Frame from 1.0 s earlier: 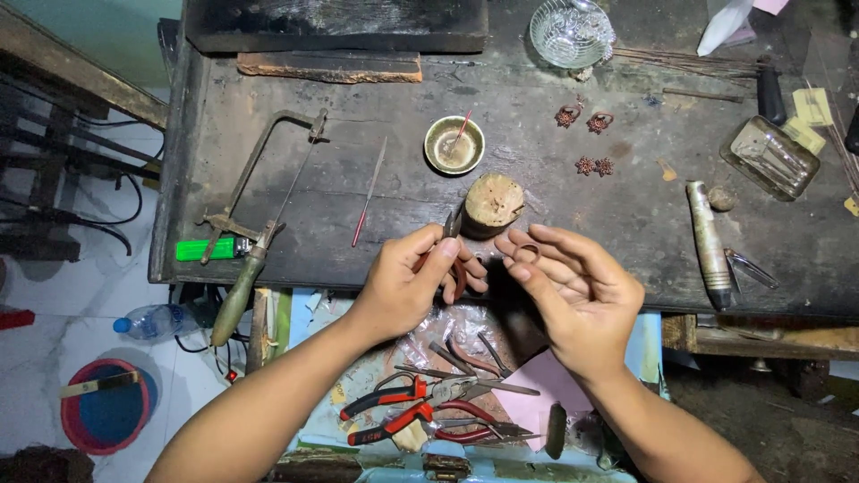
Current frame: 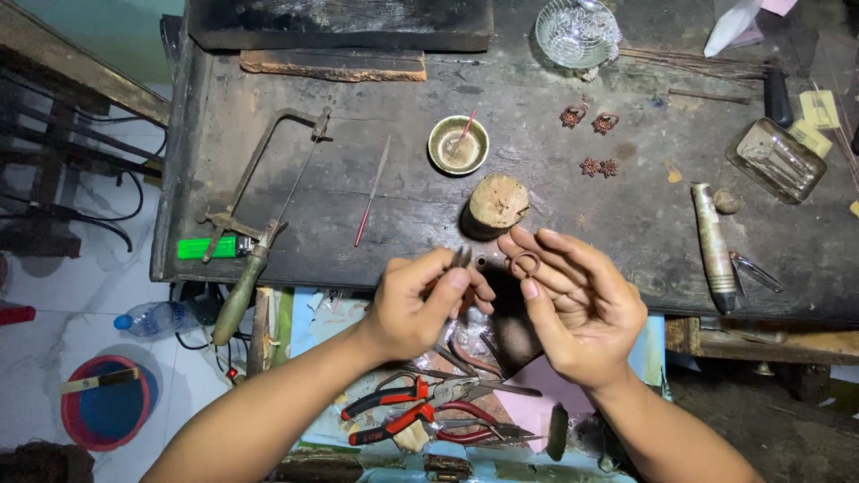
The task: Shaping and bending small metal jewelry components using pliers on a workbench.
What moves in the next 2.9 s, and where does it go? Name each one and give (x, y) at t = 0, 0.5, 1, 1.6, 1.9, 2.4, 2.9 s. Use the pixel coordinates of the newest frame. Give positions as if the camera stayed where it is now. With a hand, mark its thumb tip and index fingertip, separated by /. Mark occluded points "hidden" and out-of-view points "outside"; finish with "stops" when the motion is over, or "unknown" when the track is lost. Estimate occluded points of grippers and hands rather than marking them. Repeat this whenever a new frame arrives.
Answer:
small red-handled pliers: (460, 262) (473, 279) (483, 293) (510, 323) stops
small copper ring: (523, 264) (521, 270) (520, 281) (526, 295) (524, 296) stops
left hand: (470, 270)/(483, 288) (481, 282)/(496, 303) (487, 295)/(499, 319) (508, 341)/(521, 366) (507, 342)/(512, 360) (503, 339)/(496, 376) (502, 343)/(485, 372)
right hand: (523, 285)/(543, 235) (520, 288)/(540, 238) (532, 278)/(522, 270) (539, 286)/(533, 284) (535, 289)/(530, 284) (534, 289)/(527, 289) (530, 288)/(525, 291)

